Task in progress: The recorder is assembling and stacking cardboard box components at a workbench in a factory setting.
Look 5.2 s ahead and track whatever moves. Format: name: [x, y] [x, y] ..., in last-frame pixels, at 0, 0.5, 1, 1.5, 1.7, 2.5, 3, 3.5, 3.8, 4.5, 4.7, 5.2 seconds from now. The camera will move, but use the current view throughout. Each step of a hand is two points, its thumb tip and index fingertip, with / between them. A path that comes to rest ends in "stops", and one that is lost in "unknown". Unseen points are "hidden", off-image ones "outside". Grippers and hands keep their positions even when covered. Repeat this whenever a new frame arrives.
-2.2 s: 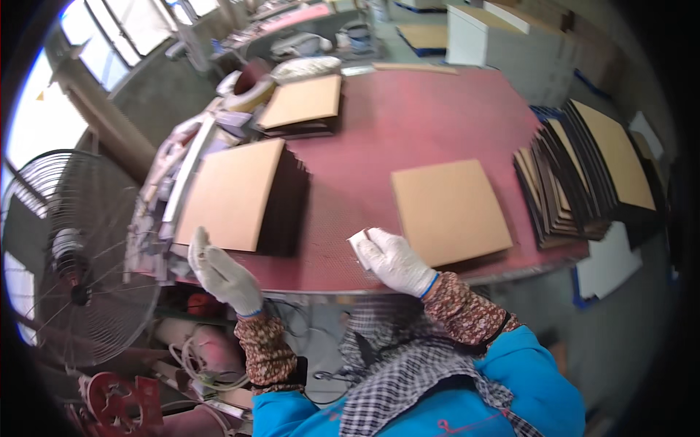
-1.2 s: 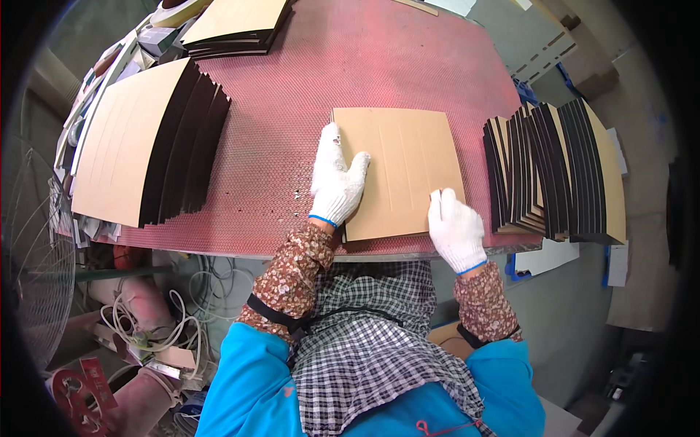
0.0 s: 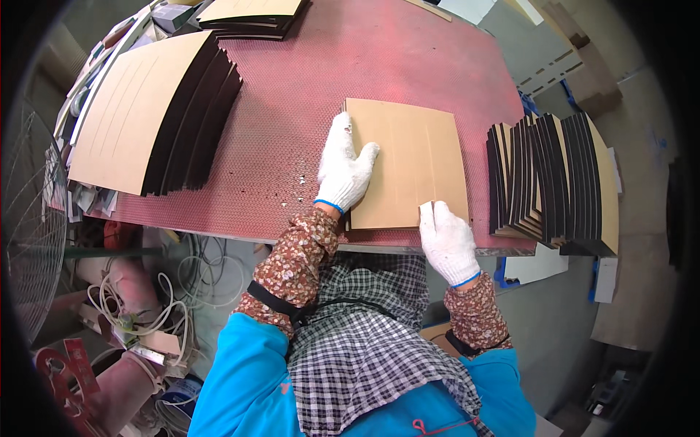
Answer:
small white sanding block: [427, 206] [414, 124] [423, 179] [406, 198] [402, 155] [406, 187] [458, 200] [435, 220] [374, 201] [141, 182] [152, 170] [414, 203]
tan grooved board with dark edges: [406, 165] [406, 165] [406, 165] [406, 165] [406, 165] [406, 165] [407, 167] [383, 176] [252, 141] [126, 114] stops
left hand: [372, 147]/[344, 116] [374, 150]/[343, 119] [375, 147]/[346, 117] [376, 148]/[347, 118] [374, 150]/[345, 120] [371, 144]/[347, 116] [359, 176]/[341, 152] [316, 177]/[307, 159] [161, 158]/[166, 160] [69, 153]/[81, 144] [73, 150]/[86, 142] [296, 168]/[287, 129]
right hand: [424, 217]/[428, 213] [413, 136]/[417, 134] [422, 188]/[426, 188] [406, 209]/[410, 205] [399, 166]/[404, 164] [403, 195]/[410, 196] [460, 198]/[462, 208] [442, 220]/[432, 221] [385, 194]/[373, 206] [139, 189]/[145, 174] [153, 175]/[164, 156] [410, 213]/[412, 198]

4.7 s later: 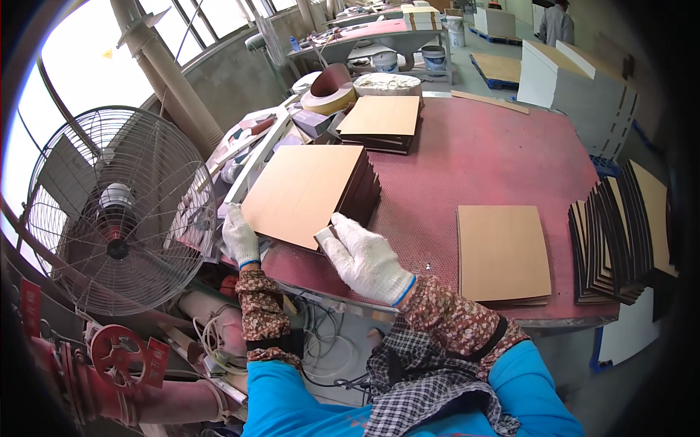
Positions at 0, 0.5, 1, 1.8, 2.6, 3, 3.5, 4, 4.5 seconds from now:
small white sanding block: [325, 236] [508, 280] [528, 283] [517, 214] [516, 280] [507, 226] [511, 250] [503, 284] [492, 214]
left hand: [232, 207]/[242, 206] [422, 250]/[416, 224] [470, 246]/[451, 221] [472, 249]/[453, 222] [471, 247]/[459, 224] [472, 250]/[457, 225] [474, 247]/[455, 222] [478, 246]/[456, 222] unknown
right hand: [328, 239]/[333, 230] [505, 289]/[507, 277] [525, 286]/[532, 289] [515, 218]/[522, 218] [514, 286]/[518, 285] [506, 231]/[510, 233] [510, 251]/[517, 256] [502, 292]/[506, 290] [491, 220]/[497, 221]

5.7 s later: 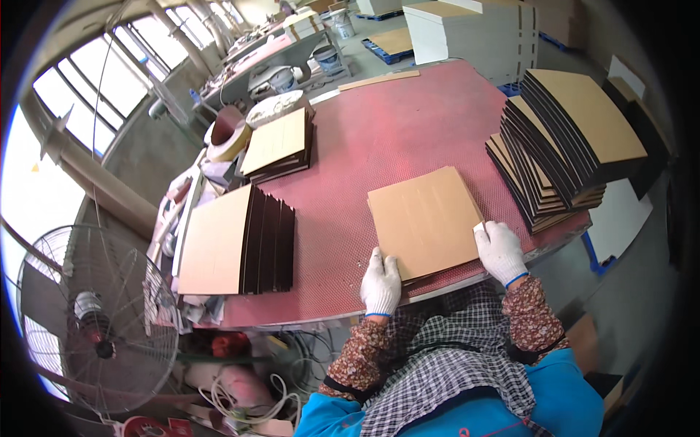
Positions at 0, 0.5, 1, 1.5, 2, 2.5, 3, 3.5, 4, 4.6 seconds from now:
small white sanding block: [479, 228] [449, 256] [269, 302] [242, 292] [237, 288] [248, 281] [455, 248] [467, 244] [465, 242] [437, 185]
tan grooved board with dark edges: [427, 222] [374, 229] [225, 255] [221, 245] [215, 246] [217, 239] [210, 242] stops
left hand: [389, 258]/[377, 250] [315, 257]/[314, 245] [170, 293]/[186, 288] [163, 283]/[180, 276] [163, 288]/[172, 278] [160, 290]/[175, 268] [349, 254]/[339, 233] [395, 227]/[371, 213] stops
right hand: [478, 231]/[486, 236] [451, 252]/[442, 258] [267, 304]/[271, 300] [242, 294]/[242, 273] [235, 288]/[235, 283] [245, 280]/[246, 254] [456, 256]/[456, 247] [465, 248]/[475, 247] [464, 247]/[472, 246] [437, 193]/[445, 190]

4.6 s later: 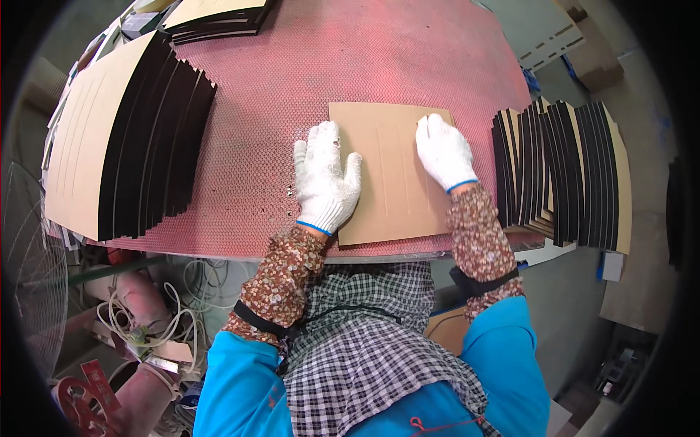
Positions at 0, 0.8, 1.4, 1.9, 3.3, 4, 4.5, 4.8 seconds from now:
small white sanding block: [422, 120] [435, 200] [425, 139] [418, 214] [399, 211] [387, 119] [398, 203] [389, 120]
right hand: [419, 130]/[429, 130] [432, 206]/[437, 205] [425, 144]/[432, 147] [412, 221]/[422, 222] [397, 222]/[403, 215] [383, 124]/[393, 126] [396, 208]/[402, 207] [387, 127]/[395, 131]

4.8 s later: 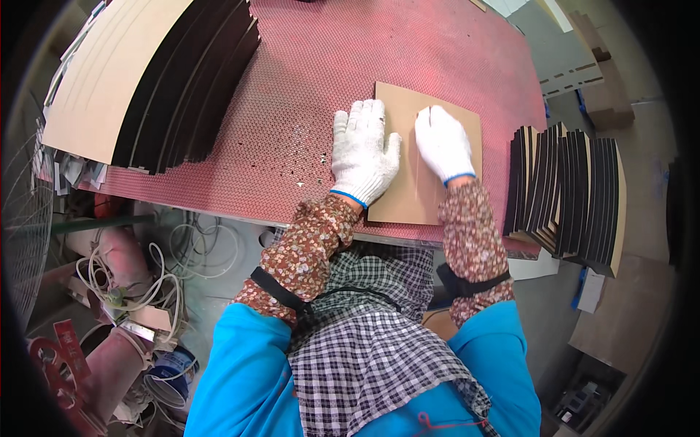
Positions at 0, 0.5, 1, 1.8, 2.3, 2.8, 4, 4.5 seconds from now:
small white sanding block: [423, 113] [421, 178] [465, 204] [379, 209] [124, 186] [165, 178] [451, 163] [451, 127]
tan grooved board with dark edges: [424, 155] [424, 155] [428, 159] [218, 85] [109, 63] [113, 58] stops
left hand: [395, 135]/[375, 101] [393, 132]/[374, 99] [380, 195]/[361, 159] [75, 157]/[90, 129] [39, 132]/[57, 116] [57, 132]/[53, 122] [391, 150]/[373, 113] unknown
right hand: [422, 118]/[426, 123] [420, 181]/[425, 188] [468, 203]/[468, 210] [391, 209]/[362, 191] [123, 201]/[137, 188] [185, 189]/[185, 166] [446, 167]/[453, 171] [450, 131]/[455, 136]

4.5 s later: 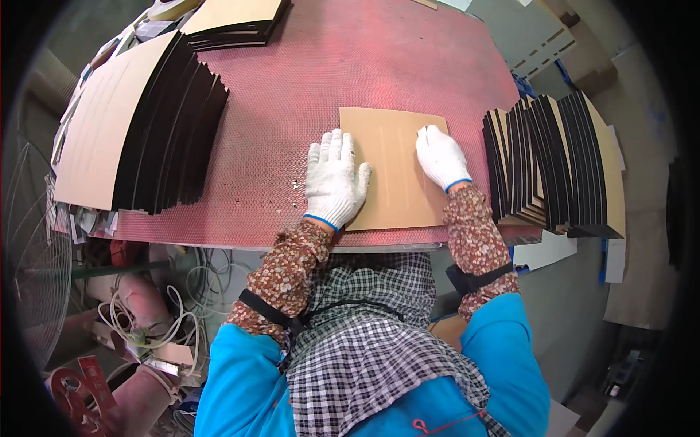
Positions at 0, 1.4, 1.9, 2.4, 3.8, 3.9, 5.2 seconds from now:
small white sanding block: [421, 131] [409, 155] [400, 207] [391, 123] [447, 207] [440, 203] [127, 149]
tan grooved board with dark edges: [395, 168] [395, 168] [395, 168] [395, 168] [387, 175] [375, 166] [105, 114]
right hand: [420, 135]/[428, 139] [409, 163]/[413, 163] [400, 217]/[403, 210] [389, 129]/[394, 131] [451, 199]/[434, 195] [448, 196]/[431, 188] [134, 168]/[139, 163]

